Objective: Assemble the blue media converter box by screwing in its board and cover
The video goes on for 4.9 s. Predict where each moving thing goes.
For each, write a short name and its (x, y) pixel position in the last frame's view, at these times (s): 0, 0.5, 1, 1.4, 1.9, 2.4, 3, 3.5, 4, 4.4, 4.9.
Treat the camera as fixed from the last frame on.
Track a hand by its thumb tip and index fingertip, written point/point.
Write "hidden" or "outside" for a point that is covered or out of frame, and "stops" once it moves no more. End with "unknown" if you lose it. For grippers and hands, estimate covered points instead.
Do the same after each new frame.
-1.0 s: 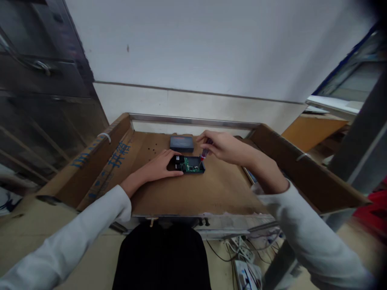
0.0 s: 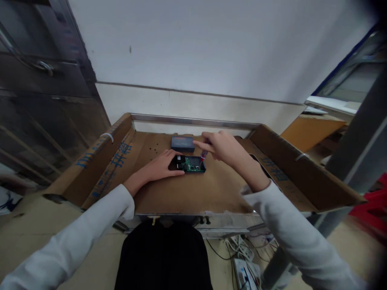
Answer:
left hand: (185, 173)/(183, 157) (185, 173)/(183, 157) (185, 173)/(184, 157) (185, 173)/(183, 157) (159, 157)/(166, 154) (152, 160)/(152, 160) (152, 159)/(153, 160) (156, 157)/(160, 160) (162, 156)/(166, 157) (167, 150)/(172, 152) (169, 148)/(169, 147)
right hand: (195, 143)/(204, 147) (200, 146)/(202, 148) (197, 137)/(195, 145) (195, 139)/(208, 149) (209, 150)/(208, 149) (203, 143)/(204, 146) (199, 149)/(208, 156) (202, 138)/(203, 145) (194, 140)/(207, 148) (208, 149)/(207, 149) (200, 144)/(213, 152)

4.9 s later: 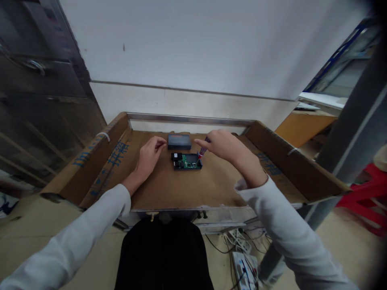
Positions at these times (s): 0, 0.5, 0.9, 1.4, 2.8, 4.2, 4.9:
purple-handled screwdriver: (203, 150) (204, 148) (202, 147) (192, 143) (189, 144) (189, 144) (185, 144)
left hand: (165, 145)/(166, 144) (165, 143)/(161, 141) (163, 143)/(162, 141) (168, 149)/(168, 147) (170, 149)/(170, 146) (180, 170)/(181, 155) (180, 170)/(181, 155)
right hand: (195, 141)/(208, 149) (200, 145)/(201, 145) (195, 146)/(200, 153) (189, 141)/(195, 144) (180, 147)/(187, 143) (189, 146)/(187, 144) (177, 140)/(185, 140)

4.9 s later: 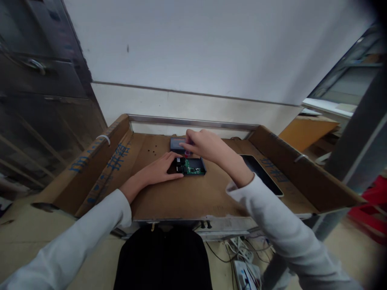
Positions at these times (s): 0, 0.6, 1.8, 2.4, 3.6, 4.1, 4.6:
right hand: (181, 144)/(189, 145) (186, 144)/(188, 144) (179, 139)/(191, 144) (184, 143)/(189, 145) (181, 136)/(183, 140) (178, 139)/(190, 142) (188, 142)/(187, 144)

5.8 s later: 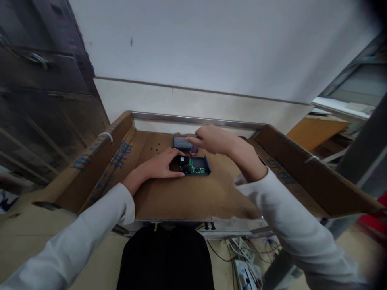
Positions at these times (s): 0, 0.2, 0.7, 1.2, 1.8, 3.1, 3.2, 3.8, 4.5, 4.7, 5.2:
right hand: (187, 138)/(199, 146) (190, 132)/(201, 142) (190, 140)/(196, 146) (193, 142)/(193, 141) (188, 132)/(198, 141) (196, 146)/(192, 144) (196, 147)/(192, 145) (186, 140)/(196, 144) (194, 150)/(192, 153) (195, 148)/(196, 155) (189, 140)/(195, 143)

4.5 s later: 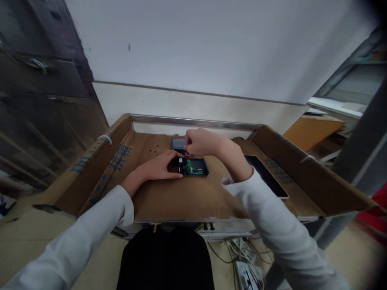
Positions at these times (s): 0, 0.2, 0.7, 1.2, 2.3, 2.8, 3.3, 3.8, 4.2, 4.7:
purple-handled screwdriver: (188, 151) (188, 153) (191, 151) (230, 150) hidden hidden hidden hidden (229, 162) (229, 162)
media converter base with green circuit board: (192, 167) (192, 167) (191, 167) (191, 166) (198, 161) (201, 160) (205, 159) (212, 143) (203, 155) (187, 168)
blue media converter cover: (180, 144) (180, 144) (180, 144) (180, 144) (180, 144) (180, 144) (180, 152) (180, 153) (166, 159) (164, 157)
left hand: (182, 177)/(184, 159) (182, 177)/(185, 159) (182, 177)/(185, 160) (181, 176)/(183, 159) (182, 166)/(191, 152) (174, 154)/(179, 134) (182, 159)/(183, 147) (178, 153)/(177, 148) (160, 134)/(155, 151) (160, 133)/(154, 150)
right hand: (191, 151)/(190, 154) (192, 149)/(193, 156) (187, 141)/(193, 144) (227, 147)/(232, 153) (206, 149)/(197, 158) (211, 147)/(199, 158) (214, 146)/(201, 156) (225, 142)/(213, 141) (202, 169)/(202, 153) (190, 182)/(183, 171)

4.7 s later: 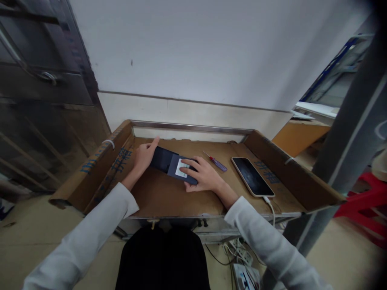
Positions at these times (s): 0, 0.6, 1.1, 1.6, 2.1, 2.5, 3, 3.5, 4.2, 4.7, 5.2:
media converter base with green circuit board: (183, 169) (185, 168) (181, 172) (187, 157) (178, 156) (175, 153) (177, 156) (177, 157) (177, 157) (180, 156) (195, 145)
blue media converter cover: (163, 160) (161, 159) (166, 168) (175, 166) (173, 168) (167, 159) (168, 162) (168, 162) (167, 163) (168, 161) (172, 159)
left hand: (158, 138)/(153, 153) (157, 138)/(153, 151) (177, 150)/(175, 160) (171, 144)/(178, 156) (170, 144)/(187, 152) (166, 140)/(182, 147) (171, 141)/(185, 149) (171, 142)/(180, 144) (172, 142)/(180, 142) (173, 142)/(181, 142) (171, 141)/(182, 152)
right hand: (186, 182)/(179, 172) (187, 179)/(182, 171) (188, 174)/(179, 167) (192, 153)/(194, 148) (178, 146)/(176, 142) (175, 146)/(175, 139) (178, 144)/(174, 142) (178, 144)/(170, 140) (178, 147)/(172, 142) (182, 144)/(177, 141) (204, 131)/(197, 128)

